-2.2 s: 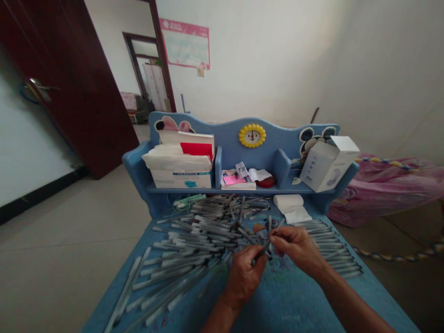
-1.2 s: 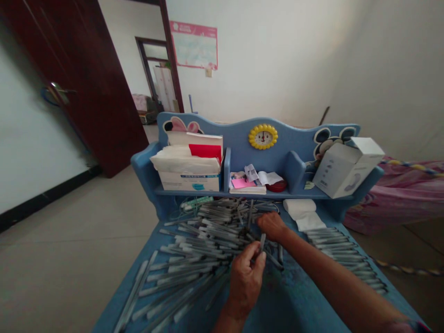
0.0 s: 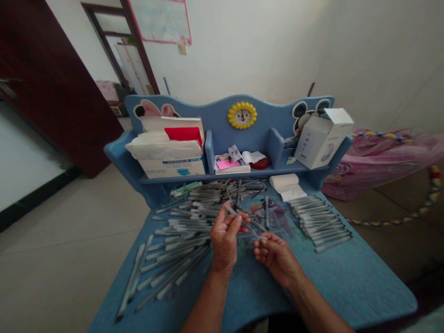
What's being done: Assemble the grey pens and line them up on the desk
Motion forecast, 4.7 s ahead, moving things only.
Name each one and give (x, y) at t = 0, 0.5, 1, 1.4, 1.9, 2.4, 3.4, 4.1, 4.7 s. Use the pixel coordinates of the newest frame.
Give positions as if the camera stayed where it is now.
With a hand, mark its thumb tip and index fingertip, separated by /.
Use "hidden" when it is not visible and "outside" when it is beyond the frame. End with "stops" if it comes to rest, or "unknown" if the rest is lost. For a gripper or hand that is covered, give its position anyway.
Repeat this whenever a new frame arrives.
grey pen: (236, 216) (238, 217) (239, 233) (240, 235) (241, 235) (236, 231) (237, 218) (254, 226) (259, 235)
left hand: (241, 217)/(229, 203) (240, 217)/(230, 203) (224, 211)/(227, 214) (225, 213)/(228, 215) (225, 213)/(230, 216) (224, 212)/(229, 212) (241, 218)/(244, 219) (260, 230)/(263, 228) (264, 238)/(269, 242)
right hand: (261, 241)/(262, 239) (263, 240)/(262, 237) (253, 251)/(255, 254) (252, 251)/(255, 256) (252, 250)/(254, 255) (244, 248)/(246, 252) (257, 203)/(256, 205) (270, 223)/(266, 227) (276, 231)/(269, 237)

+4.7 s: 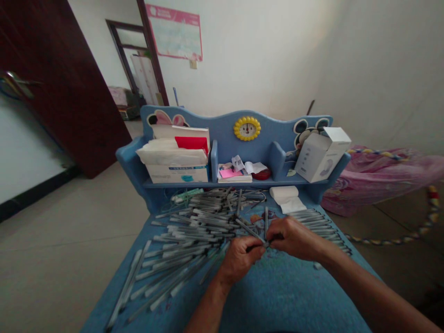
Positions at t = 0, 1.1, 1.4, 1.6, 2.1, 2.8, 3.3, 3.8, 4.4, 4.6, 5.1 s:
grey pen: (259, 246) (267, 251) (267, 253) (267, 253) (268, 252) (269, 256) (270, 255) (273, 248) (280, 255) (278, 262) (309, 217)
left hand: (265, 250)/(269, 253) (266, 259)/(267, 266) (268, 262)/(269, 264) (268, 263)/(269, 264) (267, 262)/(269, 263) (270, 265)/(270, 266) (270, 263)/(271, 266) (266, 254)/(269, 255) (271, 262)/(273, 267) (274, 268)/(276, 275) (269, 253)/(269, 250)
right hand: (276, 243)/(270, 248) (277, 252)/(278, 262) (274, 250)/(285, 264) (275, 248)/(285, 265) (275, 252)/(279, 258) (276, 252)/(282, 262) (274, 249)/(284, 264) (286, 239)/(296, 255) (291, 254)/(288, 250) (284, 265)/(283, 270) (320, 221)/(317, 224)

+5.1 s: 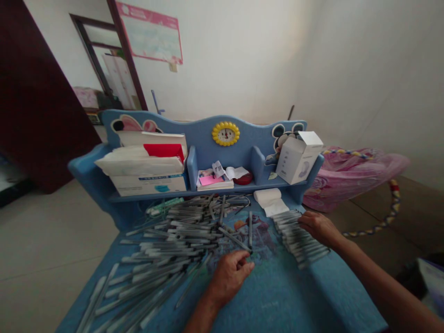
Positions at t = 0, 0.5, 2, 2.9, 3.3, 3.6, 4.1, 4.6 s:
thin pen refill: hidden hidden hidden hidden hidden hidden (233, 235) (250, 238)
left hand: (252, 265)/(253, 260) (248, 264)/(249, 263) (238, 260)/(241, 263) (238, 259)/(241, 263) (238, 260)/(242, 262) (236, 260)/(241, 262) (228, 246)/(227, 235) (242, 252)/(246, 250)
right hand: (302, 224)/(299, 227) (301, 224)/(295, 225) (236, 230)/(238, 224) (239, 226)/(237, 225) (239, 206)/(239, 206) unknown

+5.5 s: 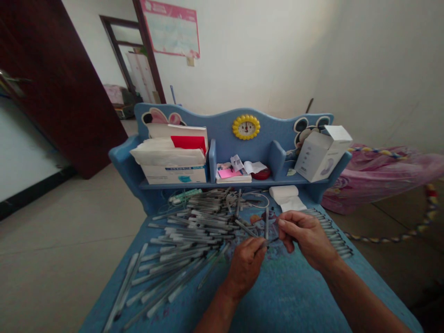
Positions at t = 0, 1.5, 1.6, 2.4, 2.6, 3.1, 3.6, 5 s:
grey pen: (261, 246) (257, 243) (256, 241) (253, 238) (257, 242) (261, 243) (263, 244) (272, 260)
left hand: (266, 248)/(272, 247) (261, 244)/(269, 247) (258, 241)/(265, 239) (257, 240)/(263, 243) (261, 243)/(267, 248) (264, 245)/(270, 255) (265, 246)/(269, 258) (272, 268)/(276, 276)
right hand: (278, 221)/(280, 229) (285, 219)/(279, 213) (280, 210)/(278, 212) (265, 217)/(264, 219) (272, 228)/(271, 229) (269, 234)/(267, 234) (269, 238)/(268, 240) (280, 257)/(288, 270)

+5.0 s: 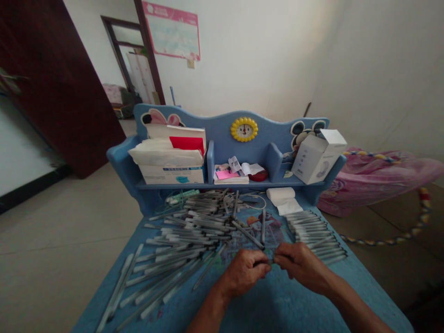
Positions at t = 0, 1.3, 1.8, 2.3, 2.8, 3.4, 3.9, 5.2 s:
grey pen: (268, 261) (271, 265) (272, 265) (273, 259) (280, 266) (282, 265) (284, 260) (283, 267)
left hand: (268, 269)/(271, 277) (270, 273)/(273, 281) (273, 272)/(273, 280) (267, 266)/(269, 268) (269, 271)/(271, 277) (271, 269)/(273, 274) (267, 265)/(268, 270) (271, 272)/(273, 273)
right hand: (276, 258)/(284, 271) (277, 263)/(283, 275) (276, 260)/(288, 281) (286, 250)/(296, 276) (295, 256)/(303, 281) (297, 254)/(304, 274) (304, 248)/(310, 269) (294, 270)/(296, 272)

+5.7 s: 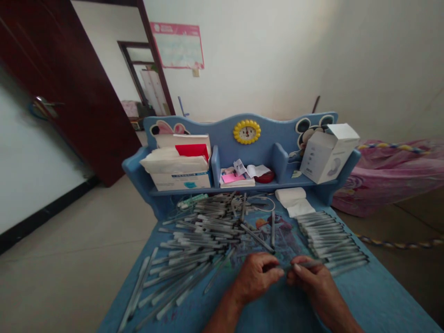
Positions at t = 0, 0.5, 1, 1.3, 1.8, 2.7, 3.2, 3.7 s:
grey pen: (294, 266) (303, 269) (304, 269) (304, 269) (305, 247) (283, 251) (272, 256) (271, 256)
left hand: (280, 273)/(282, 274) (254, 230)/(255, 234) (248, 210)/(248, 210) (254, 211)/(254, 211) (270, 253)/(272, 252) (273, 262)/(276, 253) (272, 263)/(273, 272) (272, 263)/(274, 270)
right hand: (294, 267)/(293, 265) (300, 266)/(297, 269) (300, 267)/(297, 270) (303, 266)/(298, 268) (302, 244)/(301, 245) (277, 250)/(278, 256) (270, 258)/(270, 262) (270, 259)/(269, 265)

